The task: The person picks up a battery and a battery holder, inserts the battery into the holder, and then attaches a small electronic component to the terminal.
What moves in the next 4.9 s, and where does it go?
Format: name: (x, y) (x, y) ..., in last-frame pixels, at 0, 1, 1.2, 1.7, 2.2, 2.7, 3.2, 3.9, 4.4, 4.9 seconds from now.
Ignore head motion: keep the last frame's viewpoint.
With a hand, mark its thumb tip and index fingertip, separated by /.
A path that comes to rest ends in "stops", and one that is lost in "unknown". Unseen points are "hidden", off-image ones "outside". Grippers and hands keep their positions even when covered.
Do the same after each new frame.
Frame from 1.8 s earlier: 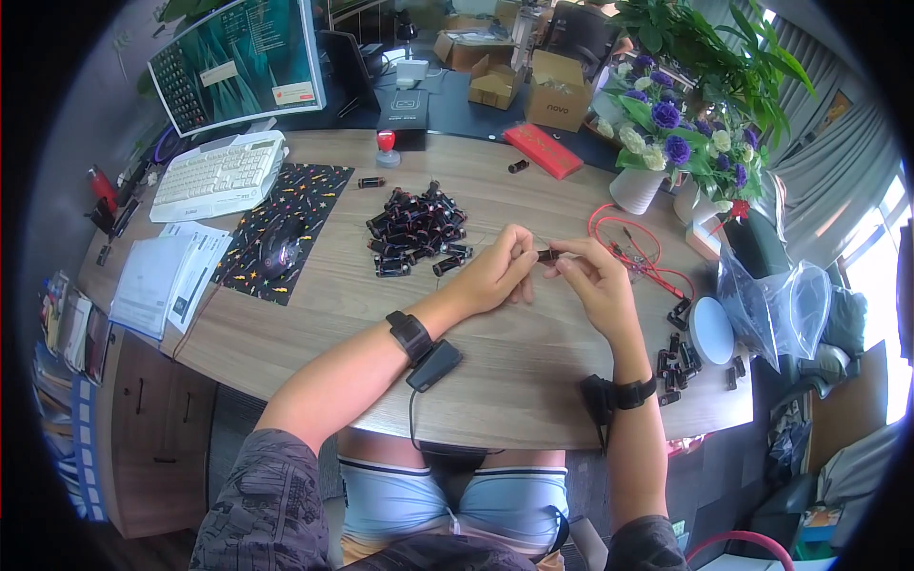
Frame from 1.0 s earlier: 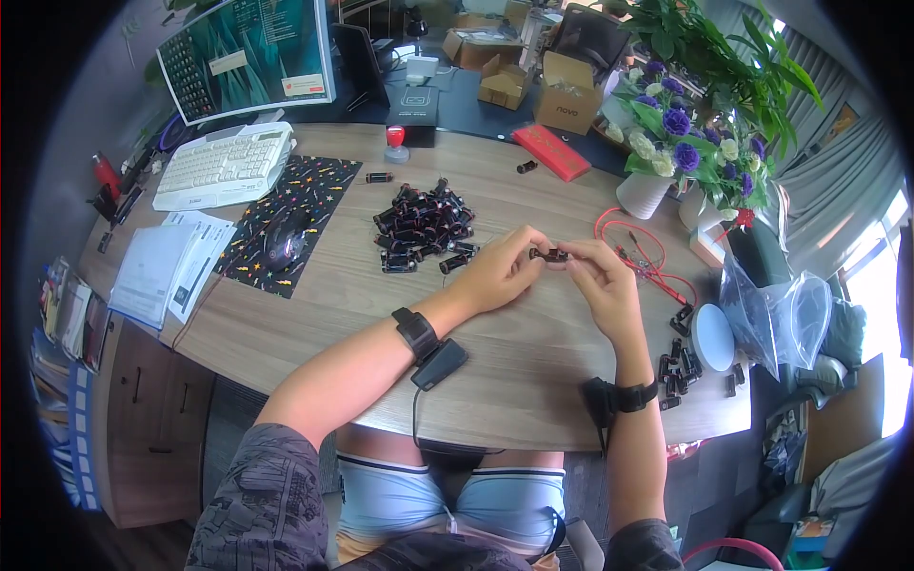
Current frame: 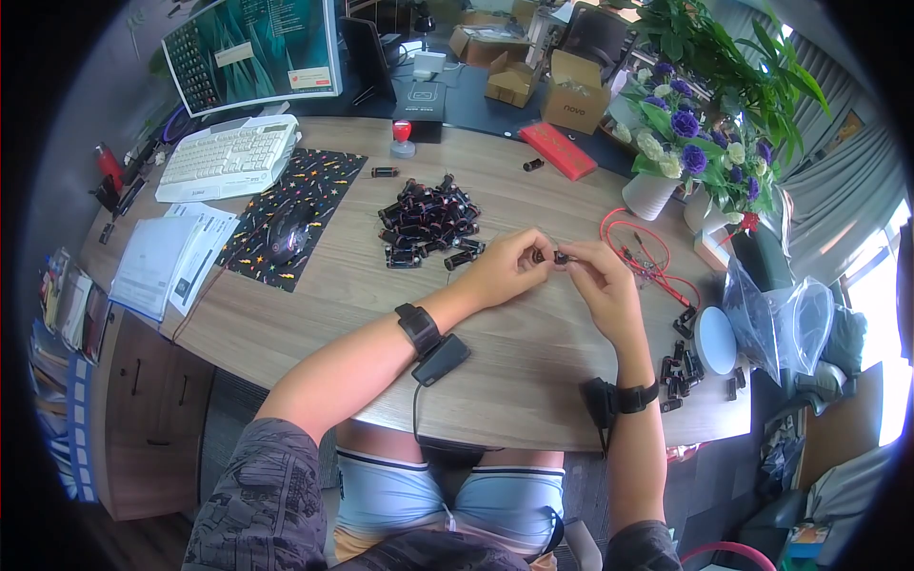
left hand: (549, 267)/(546, 260) (547, 268)/(545, 264) (544, 268)/(540, 263) (541, 263)/(536, 260) (541, 256)/(538, 259) (538, 252)/(540, 256) (539, 254)/(538, 261) (535, 242)/(535, 250) (536, 242)/(536, 248) (531, 237)/(530, 240)
right hand: (573, 268)/(565, 248) (568, 269)/(562, 254) (564, 273)/(561, 256) (564, 275)/(558, 258) (561, 276)/(555, 257) (560, 274)/(560, 254) (559, 287)/(551, 258) (562, 284)/(561, 264) (564, 284)/(567, 272) (555, 291)/(555, 264)

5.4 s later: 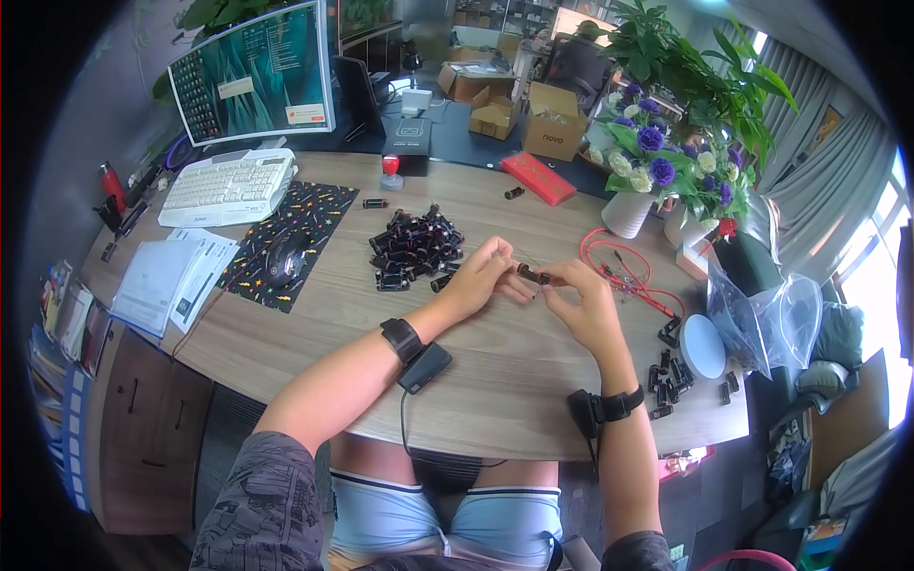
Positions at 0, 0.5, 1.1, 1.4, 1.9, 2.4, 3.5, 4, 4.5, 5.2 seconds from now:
left hand: (511, 258)/(509, 260) (531, 290)/(531, 267) (528, 280)/(522, 267) (533, 289)/(527, 274) (534, 290)/(531, 275) (533, 294)/(531, 281) (534, 297)/(533, 286) (535, 295)/(534, 281) stops
right hand: (549, 292)/(541, 271) (550, 291)/(541, 266) (553, 276)/(555, 266) (549, 279)/(552, 269) (554, 280)/(558, 271) (556, 285)/(557, 275) stops

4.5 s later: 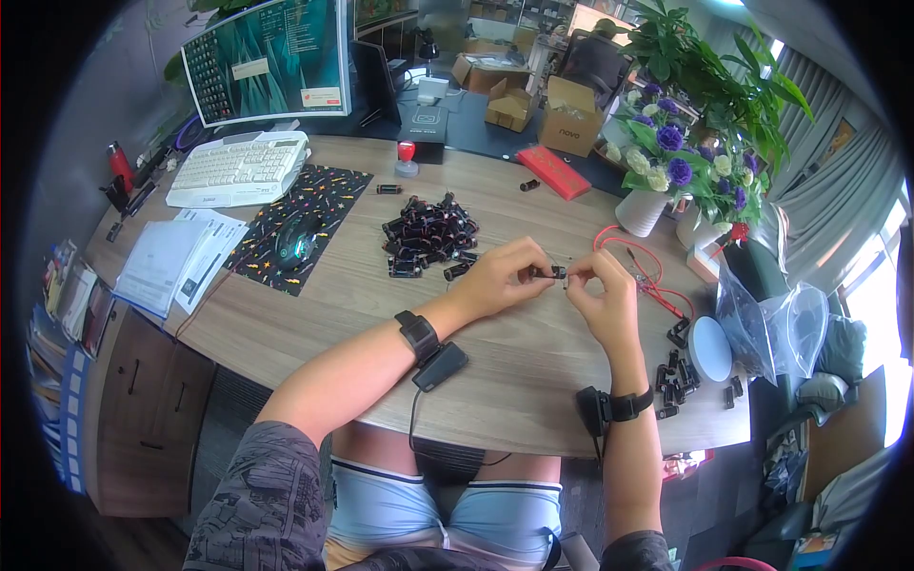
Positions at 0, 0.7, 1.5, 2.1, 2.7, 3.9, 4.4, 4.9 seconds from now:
left hand: (549, 286)/(548, 274) (548, 283)/(546, 272) (549, 286)/(549, 272) (546, 282)/(546, 274) (545, 282)/(542, 276) (535, 263)/(536, 266) (532, 258)/(528, 260) (538, 266)/(540, 251)
right hand: (574, 282)/(575, 272) (573, 283)/(573, 273) (562, 285)/(563, 262) (555, 288)/(559, 270) (550, 298)/(555, 274) (546, 301)/(547, 272) (548, 297)/(551, 274) (553, 294)/(554, 271)

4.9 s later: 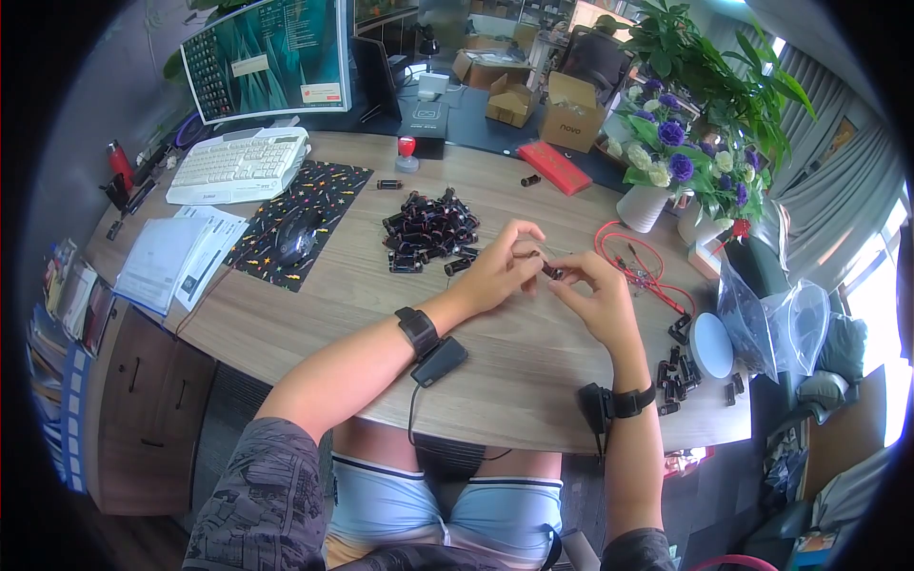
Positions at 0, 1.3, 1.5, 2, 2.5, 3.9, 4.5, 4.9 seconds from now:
left hand: (539, 261)/(541, 246) (548, 276)/(546, 260) (550, 275)/(547, 261) (552, 285)/(550, 268) (549, 281)/(548, 272) stops
right hand: (553, 289)/(555, 266) (568, 272)/(573, 265) (567, 274)/(572, 266) (567, 277)/(570, 265) (565, 277)/(564, 254) (563, 289)/(559, 255) stops

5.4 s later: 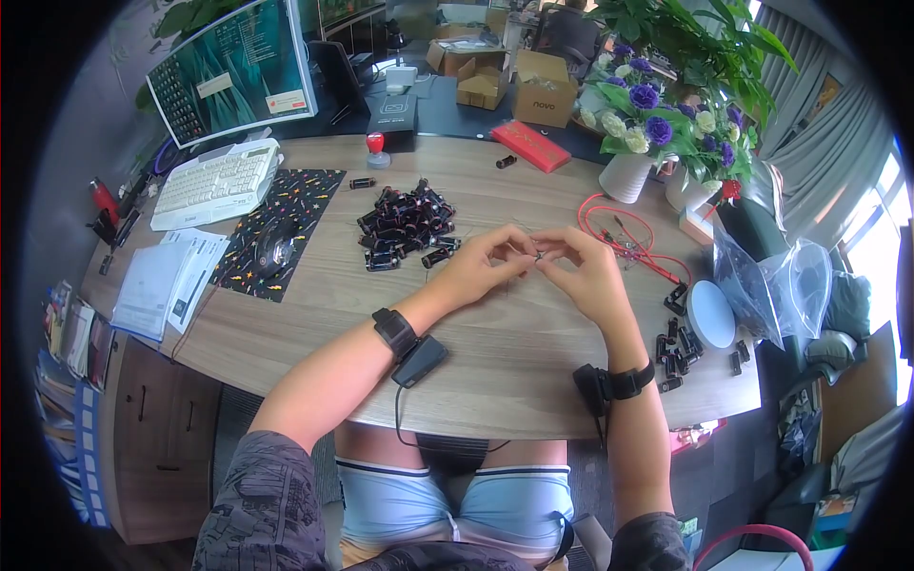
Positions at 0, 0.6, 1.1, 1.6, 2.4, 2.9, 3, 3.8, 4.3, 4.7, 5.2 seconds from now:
small black battery holder: (523, 260) (521, 262) (516, 273) (516, 278) (514, 278) (512, 279) (513, 280) (517, 272) (518, 261) stops
left hand: (529, 267)/(530, 258) (528, 267)/(522, 252) (527, 261)/(519, 254) (527, 266)/(518, 255) (524, 270)/(525, 258) (524, 268)/(524, 258) (524, 267)/(522, 256) (519, 271)/(519, 253) (524, 266)/(516, 245) stops

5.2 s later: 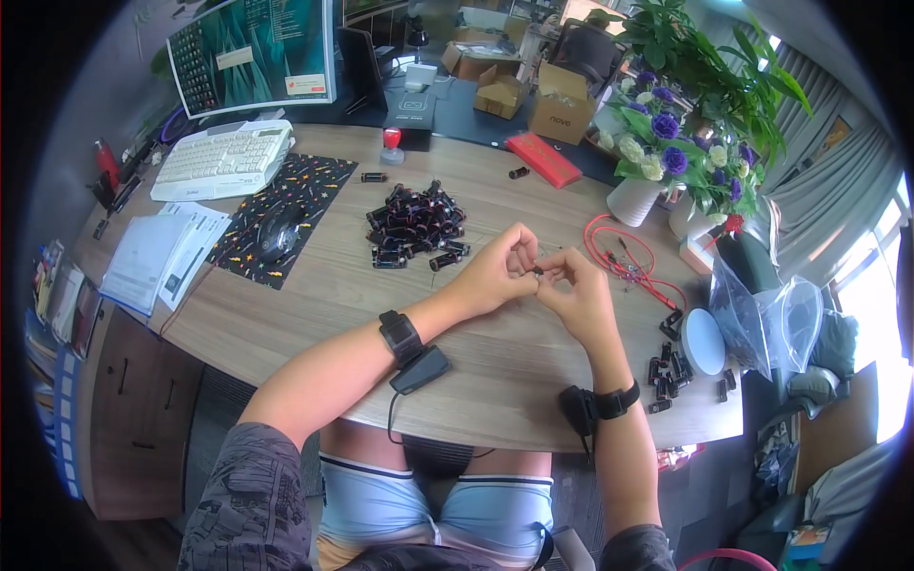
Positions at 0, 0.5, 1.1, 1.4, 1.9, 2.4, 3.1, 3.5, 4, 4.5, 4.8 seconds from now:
left hand: (537, 284)/(534, 257) (533, 280)/(531, 256) (534, 282)/(537, 257) (536, 282)/(540, 258) (535, 277)/(533, 255) (534, 270)/(537, 251) (537, 276)/(540, 257) (534, 276)/(540, 258) (530, 275)/(541, 257) (530, 275)/(539, 258) (528, 260)/(537, 244)

